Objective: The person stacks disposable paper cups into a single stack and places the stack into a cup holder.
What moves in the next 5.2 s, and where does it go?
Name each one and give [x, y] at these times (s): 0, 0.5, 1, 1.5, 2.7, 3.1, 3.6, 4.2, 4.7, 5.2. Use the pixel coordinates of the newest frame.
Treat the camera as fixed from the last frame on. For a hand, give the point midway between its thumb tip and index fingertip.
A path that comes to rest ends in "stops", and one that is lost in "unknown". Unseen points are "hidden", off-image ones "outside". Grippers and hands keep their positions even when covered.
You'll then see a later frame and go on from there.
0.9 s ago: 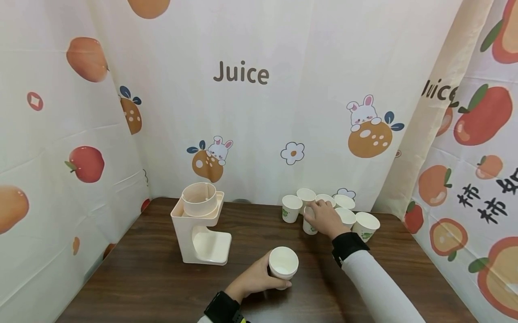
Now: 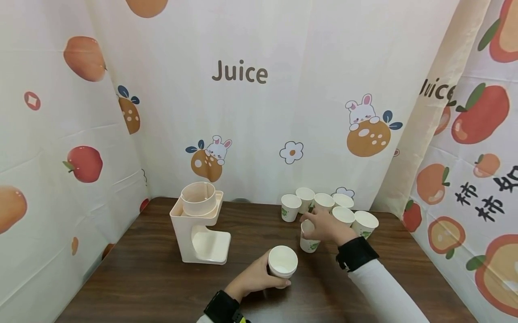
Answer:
white paper cup with green logo: [309, 237] [309, 243] [308, 244] [308, 244] [298, 244] [288, 251] [283, 259] stops
right hand: [302, 232] [301, 238] [301, 240] [301, 237] [290, 239] [279, 247] [274, 255] [271, 263] [271, 266] [274, 261]

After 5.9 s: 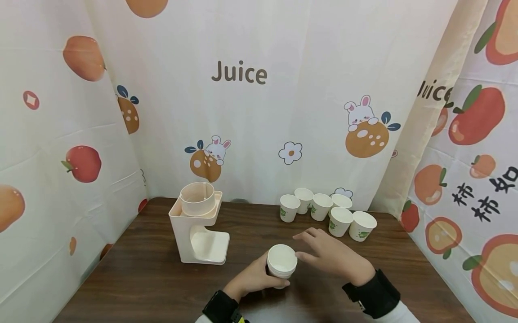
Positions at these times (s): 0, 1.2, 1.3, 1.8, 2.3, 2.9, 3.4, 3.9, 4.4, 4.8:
white paper cup with green logo: [339, 222] [335, 223] [335, 223] [336, 223] [335, 223] [333, 228] [325, 236] [317, 247] [312, 255] [311, 255]
right hand: [296, 249] [331, 215] [333, 214] [334, 212] [333, 213] [329, 220] [320, 229] [311, 241] [307, 252] [304, 251]

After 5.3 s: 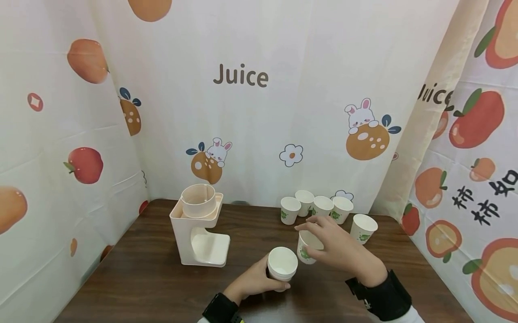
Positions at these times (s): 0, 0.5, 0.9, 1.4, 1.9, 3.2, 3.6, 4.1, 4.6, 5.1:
white paper cup with green logo: [308, 248] [301, 246] [288, 254] [284, 260] [280, 263] [282, 260] hidden hidden hidden hidden
right hand: [302, 241] [294, 242] [281, 251] [276, 258] [271, 265] [285, 265] [303, 257] [328, 239] [348, 226] [357, 220]

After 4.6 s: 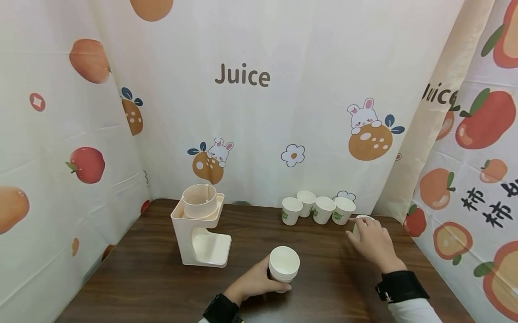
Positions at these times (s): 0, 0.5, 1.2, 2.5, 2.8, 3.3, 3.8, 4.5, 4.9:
white paper cup with green logo: [363, 227] [361, 230] [360, 231] [343, 245] [332, 251] [325, 258] [317, 250] [305, 240] [296, 248]
right hand: [351, 228] [360, 221] [358, 222] [336, 236] [325, 244] [317, 251] [310, 241] [298, 240] [287, 249]

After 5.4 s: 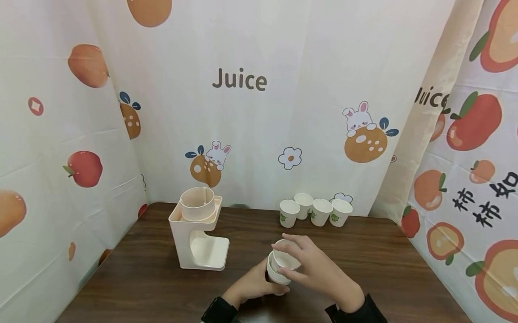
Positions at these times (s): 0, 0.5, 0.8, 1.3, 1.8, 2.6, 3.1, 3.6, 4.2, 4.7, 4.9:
right hand: [276, 263] [272, 268] [272, 270] [276, 263] [285, 243] [291, 221] [288, 212] [283, 206] [281, 209] [280, 213] [282, 218]

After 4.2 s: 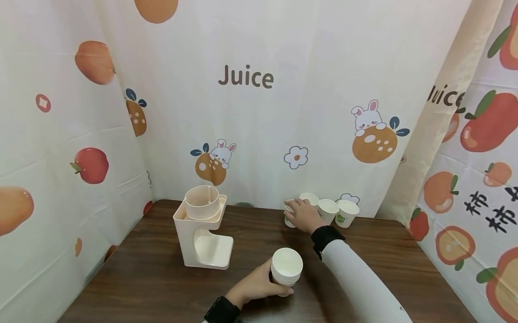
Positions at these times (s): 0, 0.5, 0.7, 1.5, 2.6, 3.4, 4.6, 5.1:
white paper cup with green logo: [291, 214] [291, 219] [293, 223] [297, 231] [305, 228] [297, 246] [284, 268] [284, 268]
right hand: [286, 208] [285, 213] [287, 218] [289, 228] [301, 223] [292, 245] [275, 269] [275, 270]

